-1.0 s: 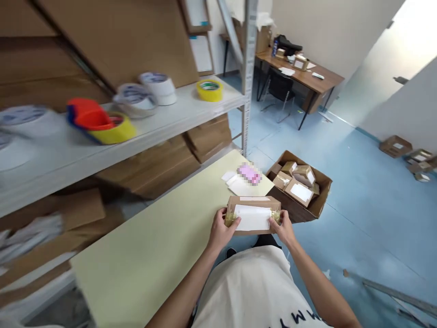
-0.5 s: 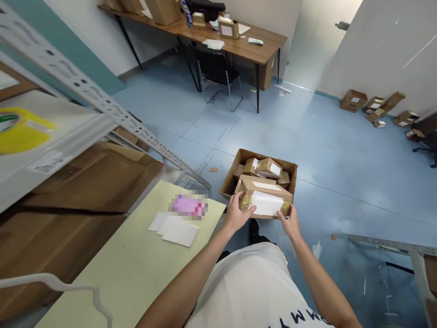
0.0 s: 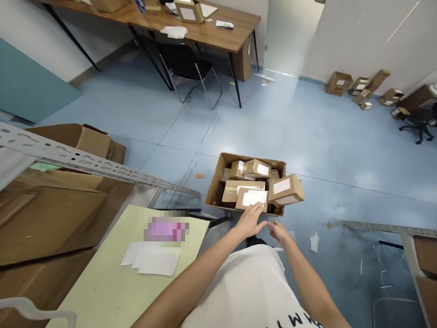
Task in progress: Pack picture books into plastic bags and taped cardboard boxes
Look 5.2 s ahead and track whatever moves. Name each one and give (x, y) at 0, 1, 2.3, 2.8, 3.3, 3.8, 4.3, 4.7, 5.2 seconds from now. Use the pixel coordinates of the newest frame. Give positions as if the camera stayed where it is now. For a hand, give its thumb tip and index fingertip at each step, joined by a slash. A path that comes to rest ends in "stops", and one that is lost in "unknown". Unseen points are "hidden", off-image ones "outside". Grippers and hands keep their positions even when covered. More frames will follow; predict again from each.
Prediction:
small taped cardboard parcel with white label: (286, 190) (246, 196) stops
left hand: (264, 222)/(267, 210) outside unknown

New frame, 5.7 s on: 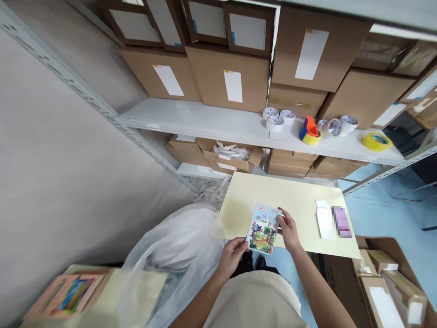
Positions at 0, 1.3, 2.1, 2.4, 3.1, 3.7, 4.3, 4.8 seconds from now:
small picture book with blue front and pink back: (264, 228) (269, 207) (272, 217) (278, 216) (297, 216) (295, 211) (286, 207) (250, 200)
left hand: (250, 240)/(250, 241) (241, 207)/(252, 211) (255, 228)/(260, 225) (261, 228)/(265, 224) (281, 216)/(284, 219) (284, 217)/(281, 217) (276, 218)/(271, 211) (244, 216)/(241, 208)
right hand: (279, 213)/(277, 207) (281, 198)/(281, 196) (290, 203)/(287, 199) (294, 208)/(292, 198) (308, 201)/(303, 199) (304, 219)/(302, 209) (295, 216)/(293, 209) (256, 208)/(259, 203)

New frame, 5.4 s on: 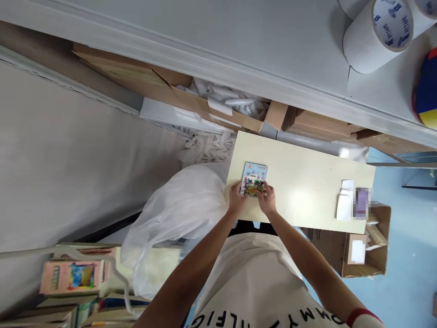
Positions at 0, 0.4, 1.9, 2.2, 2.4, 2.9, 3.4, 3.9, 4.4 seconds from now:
small picture book with blue front and pink back: (254, 179) (252, 161) stops
orange and blue tape dispenser: (427, 89) (427, 89) (427, 89) (427, 89) (432, 81) outside (337, 197) (320, 191) (319, 181)
left hand: (244, 193)/(243, 182) (242, 179)/(241, 166) (270, 173)/(273, 168) (370, 146)/(372, 135) outside/(419, 76) outside (336, 216)/(330, 200) (321, 206)/(315, 193) (321, 197)/(315, 182)
right hand: (258, 191)/(263, 180) (258, 178)/(260, 165) (321, 183)/(320, 176) outside outside outside (344, 221)/(347, 201) (323, 204)/(325, 192) (319, 191)/(323, 182)

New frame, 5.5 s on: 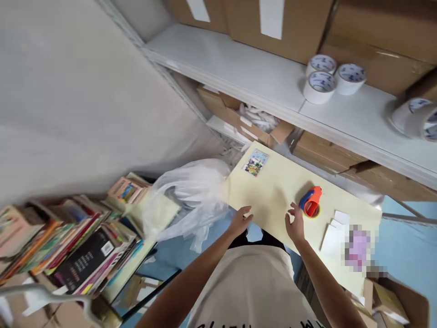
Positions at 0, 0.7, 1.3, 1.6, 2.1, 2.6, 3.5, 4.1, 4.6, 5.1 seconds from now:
small clear plastic bag: hidden hidden (190, 208) (172, 201) (154, 208) (176, 209) (255, 207) (260, 203) (254, 201) (254, 201)
left hand: (253, 215)/(252, 208) (179, 215)/(181, 209) (174, 214)/(178, 207) (164, 210)/(160, 189) (113, 201)/(121, 203) unknown
right hand: (289, 214)/(290, 204) (196, 213)/(193, 209) (194, 208)/(190, 205) (166, 207)/(158, 202) (143, 216)/(153, 189) (165, 222)/(174, 220) (282, 215)/(285, 219) (275, 221)/(277, 206) (263, 199)/(267, 190) (254, 173)/(256, 169)

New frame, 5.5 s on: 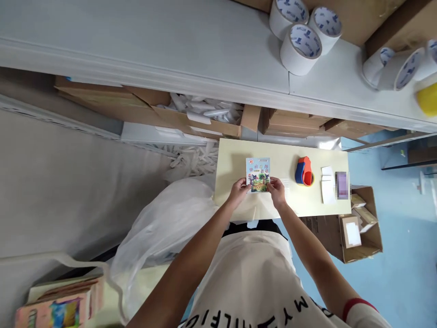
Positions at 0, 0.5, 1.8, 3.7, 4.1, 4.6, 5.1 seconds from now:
small picture book with blue front and pink back: (258, 174) (277, 196) (290, 193) (259, 188) (254, 185) (236, 158) (237, 160)
small clear plastic bag: (251, 193) (251, 193) (287, 199) (260, 190) (255, 187) (236, 160) (237, 161)
left hand: (253, 184)/(251, 180) (269, 205)/(268, 196) (290, 202)/(288, 195) (252, 193)/(253, 194) (247, 196)/(245, 192) (228, 168)/(227, 166) (233, 174)/(224, 168)
right hand: (267, 183)/(268, 179) (284, 203)/(282, 200) (289, 202)/(291, 198) (255, 206)/(259, 192) (261, 204)/(263, 191) (244, 176)/(244, 163) (248, 182)/(251, 166)

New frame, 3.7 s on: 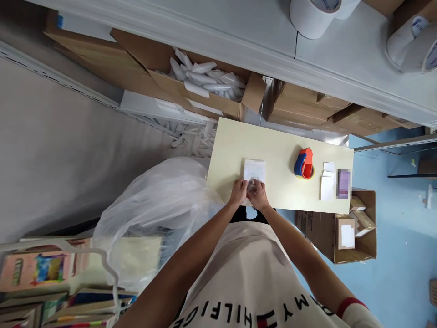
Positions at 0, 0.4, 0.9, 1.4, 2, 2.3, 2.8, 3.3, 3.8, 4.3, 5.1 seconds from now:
small picture book with blue front and pink back: (255, 175) (250, 171) (233, 141) (234, 142) (237, 145) stops
small clear plastic bag: (255, 178) (250, 175) (234, 144) stops
left hand: (246, 180)/(248, 181) (241, 181)/(240, 178) (224, 150)/(223, 148) (228, 156)/(220, 150) (252, 217)/(247, 209) (244, 254)/(239, 243) outside outside outside outside outside
right hand: (248, 193)/(254, 180) (254, 192)/(258, 179) (240, 162)/(242, 148) (243, 168)/(249, 152) (276, 207)/(273, 198) (267, 227)/(263, 222) outside outside outside outside outside/(237, 284)

